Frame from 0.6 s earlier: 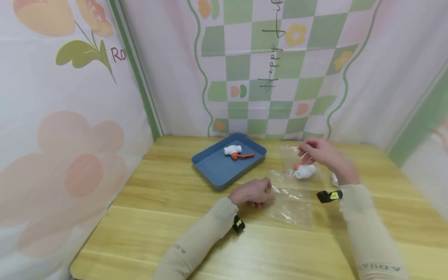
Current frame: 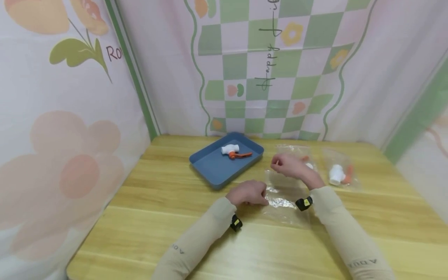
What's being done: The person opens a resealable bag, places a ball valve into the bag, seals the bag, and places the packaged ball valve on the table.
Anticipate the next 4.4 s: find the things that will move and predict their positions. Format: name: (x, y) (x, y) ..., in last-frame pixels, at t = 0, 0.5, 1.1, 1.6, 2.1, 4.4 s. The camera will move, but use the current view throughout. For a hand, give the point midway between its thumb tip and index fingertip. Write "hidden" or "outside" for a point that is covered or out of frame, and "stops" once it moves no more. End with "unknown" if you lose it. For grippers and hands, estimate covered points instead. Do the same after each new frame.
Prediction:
clear resealable bag: (287, 199) (282, 201) (280, 203) (275, 207) (269, 195) (258, 158)
left hand: (275, 201) (272, 205) (272, 196) (269, 178) (270, 170) (267, 163)
right hand: (281, 167) (278, 174) (281, 178) (279, 170) (278, 163) unknown

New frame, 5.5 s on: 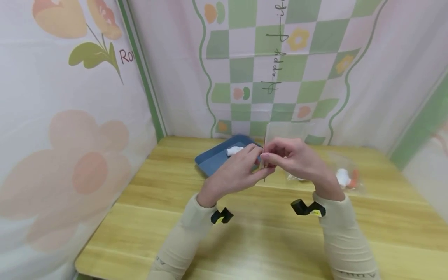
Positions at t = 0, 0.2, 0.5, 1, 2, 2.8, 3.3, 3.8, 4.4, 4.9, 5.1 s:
clear resealable bag: (274, 148) (277, 147) (277, 150) (276, 152) (269, 148) (261, 150) (265, 154) (269, 156) stops
left hand: (278, 169) (279, 169) (278, 170) (278, 165) (268, 166) (271, 166) (277, 166) stops
right hand: (272, 160) (272, 160) (273, 161) (274, 161) (273, 160) (278, 162) (284, 162) (287, 163) (287, 165) (289, 161) (290, 160)

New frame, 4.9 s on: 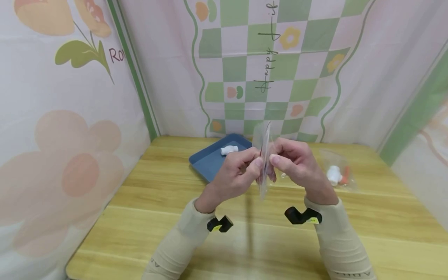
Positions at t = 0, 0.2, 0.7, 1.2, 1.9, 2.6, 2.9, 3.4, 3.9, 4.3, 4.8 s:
clear resealable bag: (263, 156) (264, 155) (266, 153) (264, 152) (259, 149) (256, 145) (255, 146) (254, 150) (244, 149) (245, 142) (254, 146)
left hand: (271, 166) (268, 166) (259, 156) (251, 152) (244, 147) (236, 144) (235, 146) (239, 154) (236, 141) (236, 138) (247, 145)
right hand: (280, 161) (281, 160) (282, 157) (284, 156) (288, 154) stops

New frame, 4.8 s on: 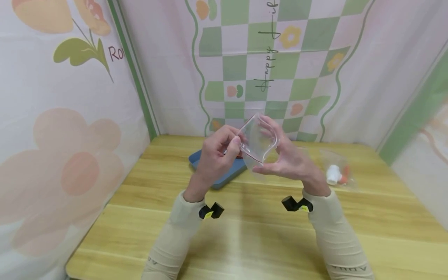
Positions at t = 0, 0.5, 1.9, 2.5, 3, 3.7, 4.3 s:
clear resealable bag: (255, 145) (264, 153) (272, 150) stops
white ball valve with orange handle: (230, 152) (230, 152) (230, 152) (230, 152) (235, 147) stops
left hand: (248, 144) (251, 145) (255, 138) (245, 143) (244, 143) (244, 148) (241, 151)
right hand: (266, 143) (268, 140) (277, 132) stops

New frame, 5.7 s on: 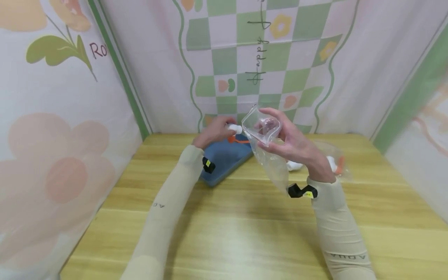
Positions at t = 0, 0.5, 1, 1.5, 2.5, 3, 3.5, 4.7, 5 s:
clear resealable bag: (267, 148) (269, 147) (270, 147) (267, 151) (258, 154) (258, 158) (257, 159) (254, 165) (254, 165)
white ball valve with orange handle: (234, 132) (225, 128) (218, 126) (207, 122) (214, 125) (222, 129) (221, 131) (226, 138) (228, 140)
left hand: (245, 130) (237, 123) (228, 122) (218, 117) (224, 120) (232, 125) (232, 127) (241, 130) (242, 131)
right hand: (270, 129) (272, 126) (272, 127) (267, 132) (257, 138) (254, 141) (252, 143) (249, 145) (247, 145)

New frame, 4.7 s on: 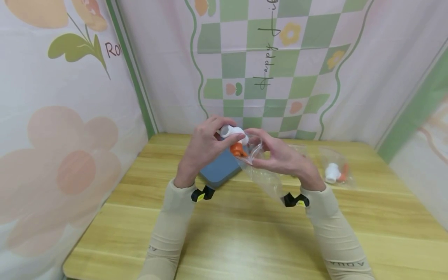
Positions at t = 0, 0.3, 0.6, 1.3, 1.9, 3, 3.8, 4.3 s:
clear resealable bag: (260, 167) (260, 167) (256, 167) (251, 171) (251, 168) (261, 175) (257, 172) (256, 173)
white ball valve with orange handle: (235, 140) (237, 143) (237, 141) (239, 144) (245, 139) (253, 143) (251, 140) (253, 175)
left hand: (249, 133) (250, 134) (250, 131) (258, 137) (240, 121) (247, 139) (244, 132) (242, 131)
right hand: (256, 148) (254, 148) (250, 146) (244, 151) (253, 141) (273, 152) (275, 156) (281, 158)

